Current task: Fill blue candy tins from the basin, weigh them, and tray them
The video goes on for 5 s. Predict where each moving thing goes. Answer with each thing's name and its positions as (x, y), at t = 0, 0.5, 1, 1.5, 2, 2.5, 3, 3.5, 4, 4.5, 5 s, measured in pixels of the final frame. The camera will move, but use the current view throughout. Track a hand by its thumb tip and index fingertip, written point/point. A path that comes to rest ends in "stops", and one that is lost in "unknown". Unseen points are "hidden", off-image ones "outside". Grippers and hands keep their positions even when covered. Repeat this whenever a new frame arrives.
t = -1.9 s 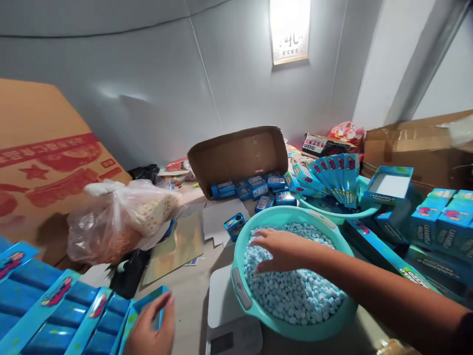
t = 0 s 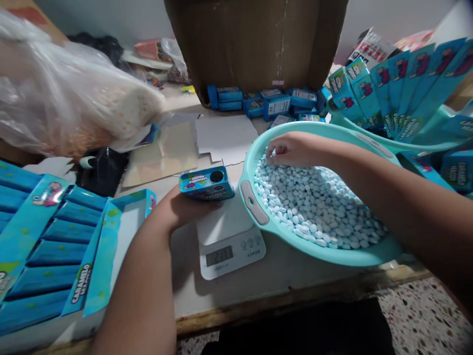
blue candy tin: hidden (207, 174) (155, 154) (185, 167) (206, 179) stops
right hand: (268, 161)/(267, 161) (270, 162)/(269, 160) (269, 163)/(271, 161) (270, 167)/(276, 164) (270, 167)/(276, 164) (272, 169)/(272, 162) (273, 166)/(273, 160) (272, 172)/(276, 165) (277, 172)/(280, 163) (282, 170)/(283, 163) (285, 167)/(282, 161)

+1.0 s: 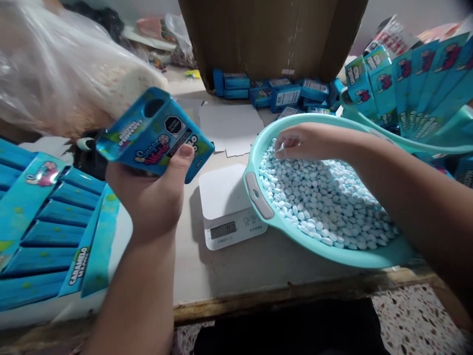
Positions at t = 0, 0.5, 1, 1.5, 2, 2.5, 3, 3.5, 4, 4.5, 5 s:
blue candy tin: (157, 136) (188, 153) (209, 169) stops
left hand: (193, 146)/(166, 134) (209, 156)/(184, 141) unknown
right hand: (276, 157)/(277, 155) (276, 161)/(282, 158) (277, 161)/(282, 158) (279, 163)/(279, 156) (280, 159)/(279, 153) (279, 166)/(282, 159) (283, 166)/(287, 158) (288, 164)/(289, 158) (292, 162)/(288, 155) (289, 160)/(283, 153) (290, 159)/(284, 152)

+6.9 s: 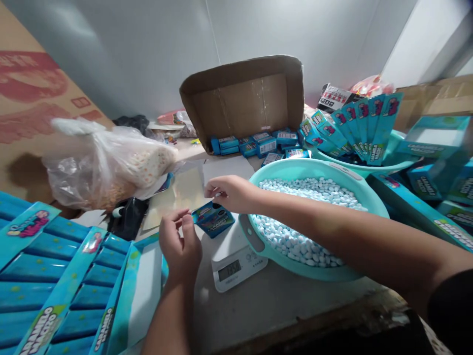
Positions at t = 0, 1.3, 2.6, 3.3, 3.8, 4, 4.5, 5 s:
blue candy tin: (214, 218) (214, 218) (214, 218) (214, 218) (214, 218) (217, 219) (217, 201) (267, 184)
handful of pale blue candies: hidden hidden hidden hidden hidden hidden (242, 157) (252, 137)
left hand: (186, 216)/(188, 210) (178, 217)/(182, 208) (204, 211)/(206, 214) (197, 209)/(208, 213) (193, 210)/(207, 211) (200, 215)/(203, 203) (227, 199)/(196, 181) (270, 190)/(252, 172)
right hand: (216, 198)/(208, 199) (265, 224)/(264, 213) (239, 188)/(236, 191) (222, 203)/(220, 207) (222, 205)/(219, 209) (222, 201)/(221, 203) (244, 165)/(247, 167) (243, 137)/(248, 140)

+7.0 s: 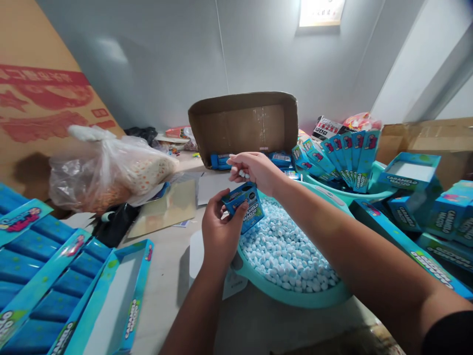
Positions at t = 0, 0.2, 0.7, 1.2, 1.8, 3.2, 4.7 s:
blue candy tin: (243, 206) (244, 206) (237, 200) (194, 224) (204, 231) stops
left hand: (246, 202)/(228, 190) (246, 201)/(230, 190) (240, 202)/(219, 189) (195, 225)/(179, 214) (158, 209)/(166, 214) (163, 211)/(161, 213) (186, 218)/(187, 219)
right hand: (228, 155)/(229, 163) (225, 152)/(226, 165) (232, 143)/(232, 165) unknown

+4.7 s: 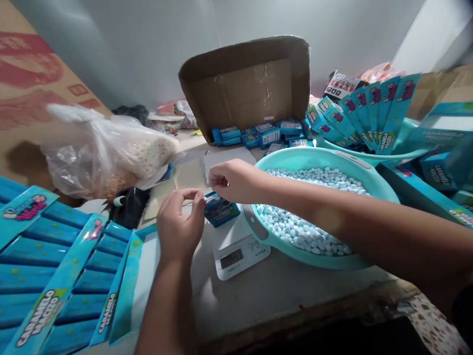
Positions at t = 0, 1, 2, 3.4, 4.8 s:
left hand: (201, 194)/(201, 195) (215, 201)/(219, 196) (219, 202)/(219, 197) (201, 195)/(201, 192) (204, 195)/(203, 191)
right hand: (219, 189)/(216, 191) (261, 188)/(271, 184) (274, 201)/(274, 200) (273, 202)/(271, 203) (228, 185)/(217, 189)

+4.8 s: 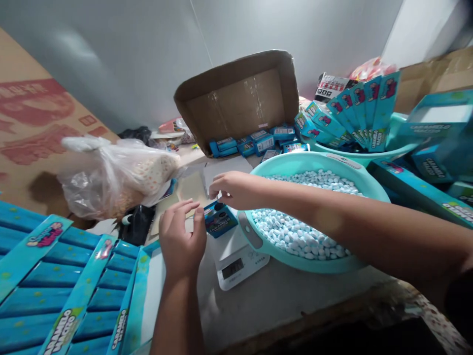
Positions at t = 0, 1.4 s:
right hand: (223, 197)/(213, 202) (263, 210)/(264, 207)

